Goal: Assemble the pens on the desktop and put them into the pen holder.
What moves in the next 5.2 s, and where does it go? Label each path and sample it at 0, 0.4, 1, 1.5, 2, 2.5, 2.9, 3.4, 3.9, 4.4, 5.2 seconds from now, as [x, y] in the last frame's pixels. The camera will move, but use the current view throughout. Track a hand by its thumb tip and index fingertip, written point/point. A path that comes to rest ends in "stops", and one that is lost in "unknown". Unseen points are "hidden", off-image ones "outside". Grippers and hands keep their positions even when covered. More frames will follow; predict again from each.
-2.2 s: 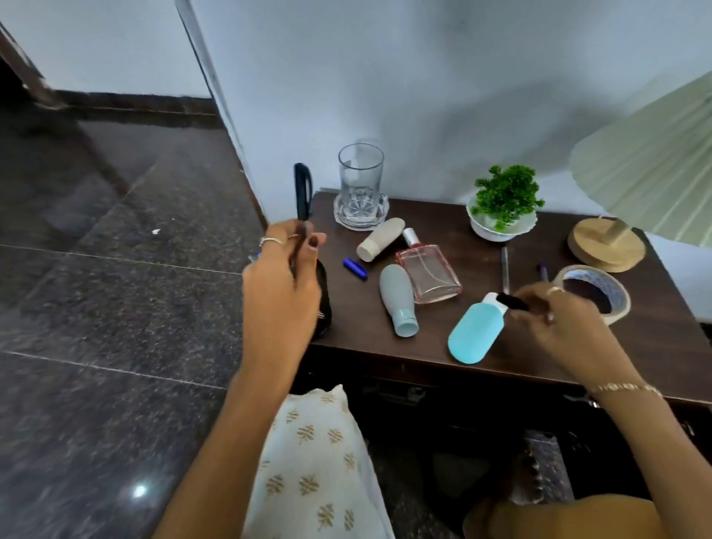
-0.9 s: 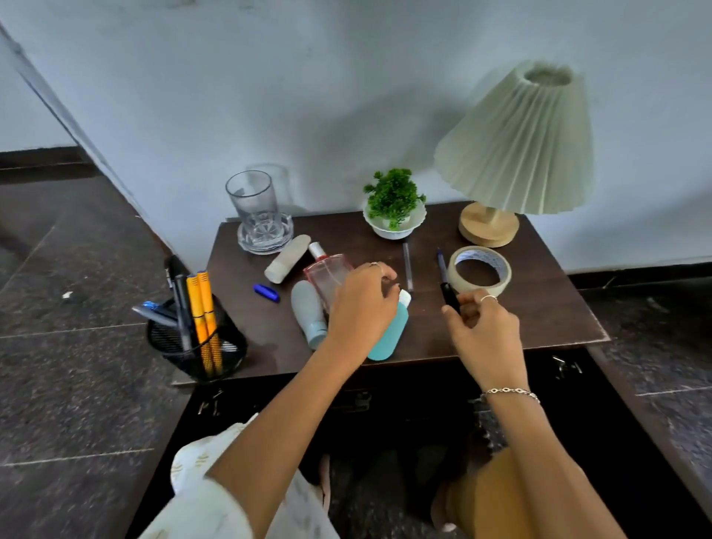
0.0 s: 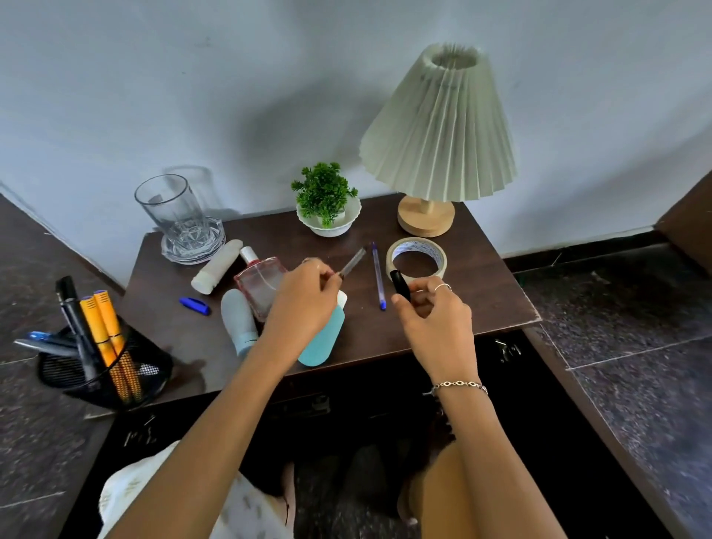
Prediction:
clear pen with black tip: [347, 267] [309, 298] [301, 313] [302, 317] [302, 326] [300, 330] [297, 342] [271, 340] [246, 333] outside hidden
black pen cap: [400, 284] [364, 295] [358, 300] [357, 301] [337, 315] [333, 327] [325, 336] [281, 321] [248, 308] outside outside
blue ballpoint pen: [378, 277] [378, 277] [378, 277] [378, 277] [378, 277] [378, 277] [378, 277] [378, 277] [367, 291] [372, 299] [375, 286]
left hand: [334, 272]/[335, 280] [271, 312]/[283, 306] [265, 324]/[276, 318] [269, 324]/[279, 322] [274, 324]/[285, 318] [271, 325]/[284, 319] [279, 339]/[289, 336] [269, 344]/[275, 330] [249, 335]/[251, 320] outside [170, 335]/[184, 305]
right hand: [397, 293]/[405, 286] [365, 303]/[367, 289] [361, 307]/[358, 290] [363, 308]/[358, 289] [346, 320]/[336, 298] [343, 328]/[332, 311] [332, 335]/[322, 321] [365, 300]/[364, 285] [371, 328]/[370, 316] [378, 329]/[376, 294] [379, 316]/[379, 300]

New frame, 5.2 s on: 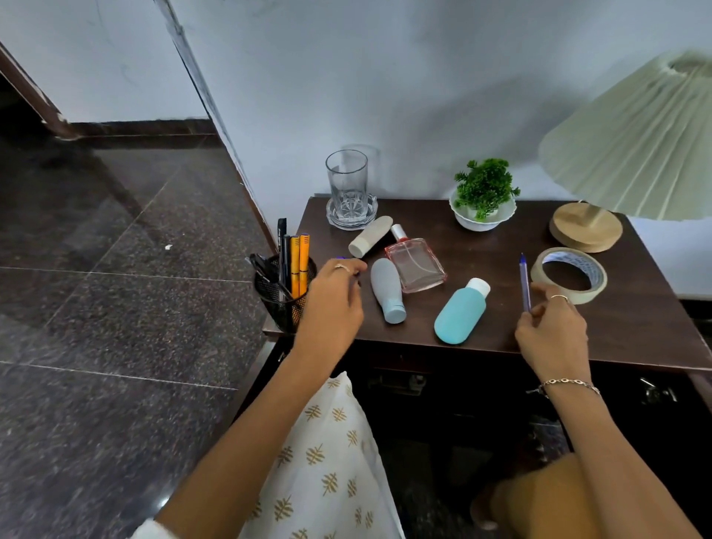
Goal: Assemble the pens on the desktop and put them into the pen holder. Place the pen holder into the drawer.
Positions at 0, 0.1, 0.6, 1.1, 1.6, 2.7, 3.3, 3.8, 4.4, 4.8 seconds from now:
black pen cap: [260, 267] [260, 267] [260, 267] [260, 267] [260, 267] [260, 267] [260, 267] [260, 267] [260, 267] [273, 323]
blue ballpoint pen: [525, 287] [529, 286] [545, 284] [486, 319] [439, 340] [457, 352] [286, 259] [290, 275] [293, 288] [327, 335]
blue pen cap: [347, 264] [347, 264] [367, 274] [392, 287] [405, 288] [445, 321] [235, 228] [270, 266] [270, 266] [325, 337]
black mesh pen holder: [284, 297] [284, 297] [284, 297] [284, 297] [284, 297] [284, 297] [284, 297] [284, 297] [296, 301] [323, 347]
left hand: [350, 282]/[362, 261] [356, 291]/[364, 263] [349, 279]/[357, 265] [388, 284]/[396, 279] [400, 283]/[410, 276] [443, 320]/[456, 304] [272, 236]/[246, 207] [271, 262]/[262, 238] [277, 296]/[279, 290] [296, 344]/[308, 331]
right hand: [527, 316]/[528, 301] [530, 317]/[532, 302] [540, 314]/[547, 283] [483, 361]/[479, 325] [455, 377]/[442, 341] [462, 375]/[451, 372] [435, 357]/[423, 363] [436, 361]/[425, 366] [427, 364]/[417, 369] [448, 385]/[438, 386]

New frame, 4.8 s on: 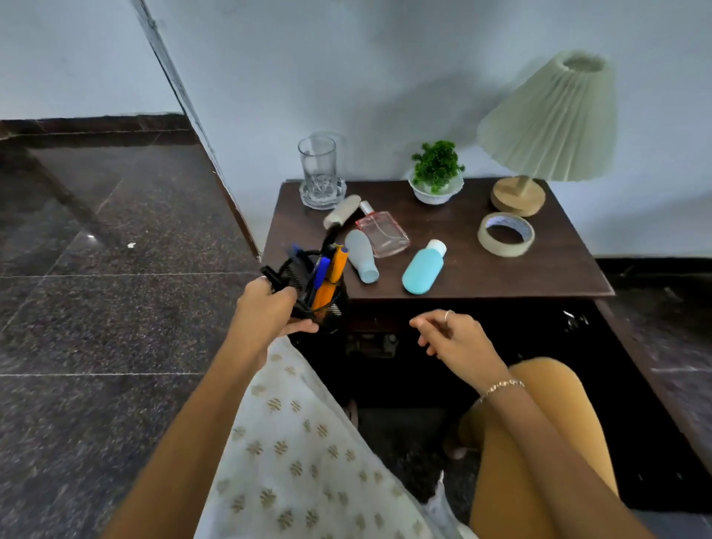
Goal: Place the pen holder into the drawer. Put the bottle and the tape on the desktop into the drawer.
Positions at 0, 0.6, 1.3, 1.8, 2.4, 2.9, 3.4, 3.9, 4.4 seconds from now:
blue pen cap: [322, 271] [441, 403] [454, 349] hidden hidden hidden hidden hidden hidden
black mesh pen holder: [315, 295] [423, 405] [437, 361] [436, 349] [436, 349] [436, 349] [436, 349] [436, 349] hidden
grey squeeze bottle: [362, 256] [362, 256] [362, 256] [362, 256] [362, 256] [362, 256] [360, 266] [325, 304] [313, 369]
turquoise bottle with white cap: [424, 269] [424, 269] [424, 269] [424, 269] [424, 269] [424, 269] [422, 273] [429, 273] [391, 347]
left hand: [290, 297]/[300, 286] [403, 406]/[406, 399] [417, 367]/[417, 357] [423, 354]/[417, 351] [426, 371]/[427, 374] [338, 276]/[369, 242] [360, 274]/[379, 262] [336, 274]/[340, 276] [320, 355]/[322, 356]
right hand: [417, 319]/[410, 323] [417, 428]/[426, 404] [432, 376]/[442, 364] [438, 354]/[441, 348] [433, 372]/[429, 362] [460, 293]/[422, 249] [439, 293]/[422, 252] [429, 285]/[441, 272] [398, 363]/[397, 342]

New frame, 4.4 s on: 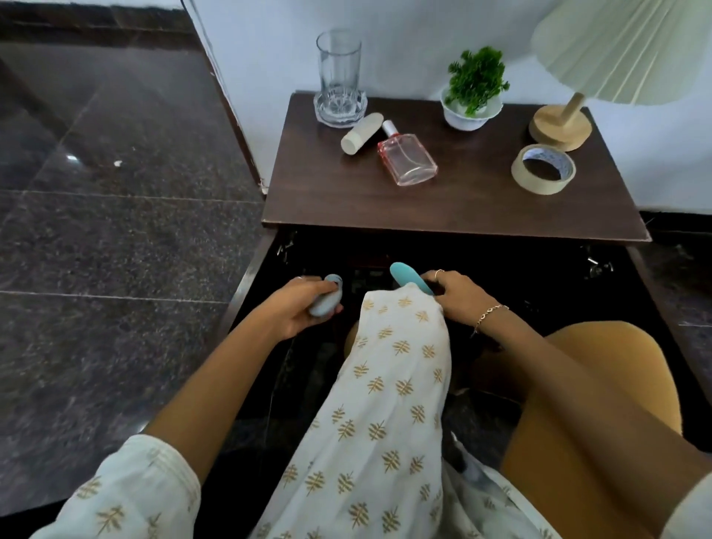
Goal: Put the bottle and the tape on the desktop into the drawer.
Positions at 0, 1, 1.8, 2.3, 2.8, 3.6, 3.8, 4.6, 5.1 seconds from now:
grey squeeze bottle: [326, 298] [319, 240] [314, 240] [321, 242] stops
turquoise bottle with white cap: [411, 279] [363, 243] [349, 242] stops
cream squeeze tube: [362, 133] [362, 133] [362, 133] [362, 133] [362, 133] [376, 128] [387, 131] [392, 291] [383, 246]
pink glass perfume bottle: [406, 158] [406, 158] [406, 158] [406, 158] [406, 158] [424, 174] [476, 211] [446, 313] [437, 255]
left hand: [335, 284]/[335, 285] [324, 247]/[319, 243] [323, 252]/[315, 248] [340, 274]/[333, 272] [342, 188]/[333, 189] [361, 138]/[358, 125] [375, 152]/[366, 132] [399, 290]/[389, 294] [389, 249]/[372, 249]
right hand: [416, 296]/[415, 276] [357, 249]/[369, 238] [349, 253]/[360, 238] [386, 278]/[381, 259] [404, 196]/[403, 190] [398, 170]/[430, 166] [460, 203]/[459, 214] [432, 303]/[442, 298] [423, 265]/[438, 253]

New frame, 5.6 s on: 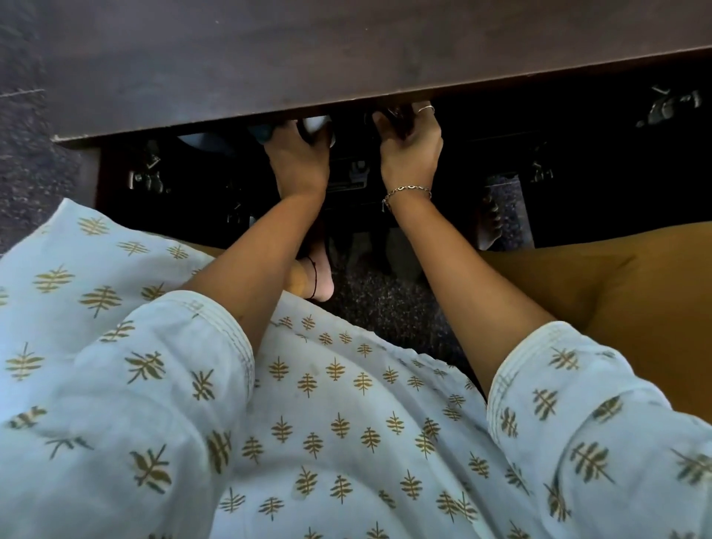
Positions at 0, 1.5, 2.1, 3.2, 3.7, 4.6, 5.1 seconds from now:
pink glass perfume bottle: [398, 118] hidden [388, 128] stops
roll of beige tape: outside outside outside outside [487, 200] [455, 132] [457, 119]
left hand: [326, 115]/[300, 109] [481, 86]/[481, 78] outside outside [468, 188]/[452, 145] [457, 154]/[442, 125] [436, 177]/[431, 160]
right hand: [381, 126]/[392, 116] [592, 90]/[601, 64] outside outside [491, 208]/[506, 215] [482, 138]/[489, 133] [437, 178]/[449, 165]

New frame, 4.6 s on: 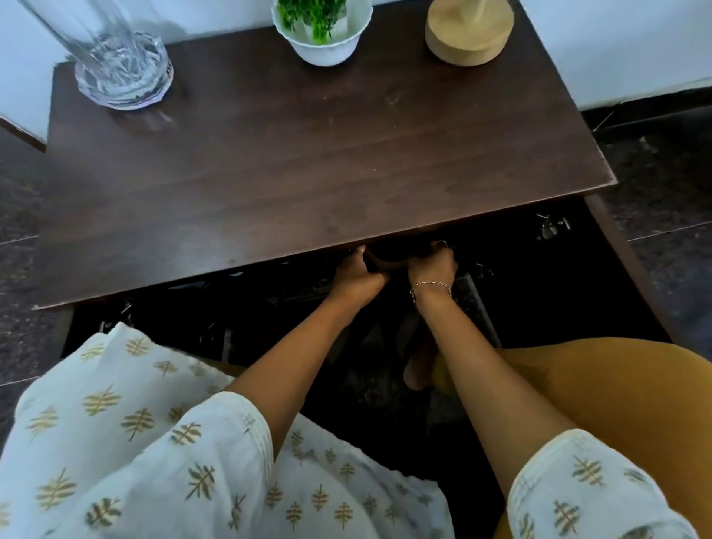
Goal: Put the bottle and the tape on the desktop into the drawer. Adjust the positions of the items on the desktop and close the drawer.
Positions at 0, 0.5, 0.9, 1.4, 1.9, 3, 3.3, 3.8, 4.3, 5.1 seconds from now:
drinking glass with glass coaster: [100, 47] [100, 47] [100, 47] [100, 47] [121, 29] [139, 16] stops
small green plant in white bowl: [322, 24] [322, 24] [322, 24] [322, 24] [322, 24] [322, 24] outside [276, 1] stops
wooden lamp with pleated shade: [469, 27] [469, 27] [469, 27] [469, 27] [469, 27] [469, 27] [469, 27] [469, 27] [469, 27] outside
left hand: [395, 272]/[382, 248] [376, 296]/[373, 280] [183, 231]/[174, 200] [141, 121]/[47, 67] [160, 99]/[111, 61] [314, 70]/[250, 16] [313, 82]/[268, 13] [290, 92]/[232, 31] [306, 130]/[255, 48] [447, 83]/[435, 19]
right hand: [418, 254]/[425, 248] [381, 293]/[393, 279] [251, 261]/[245, 230] [164, 135]/[160, 68] [180, 107]/[168, 79] [351, 82]/[370, 12] [333, 82]/[338, 15] [315, 90]/[309, 13] [372, 101]/[412, 40] [448, 46]/[491, 15]

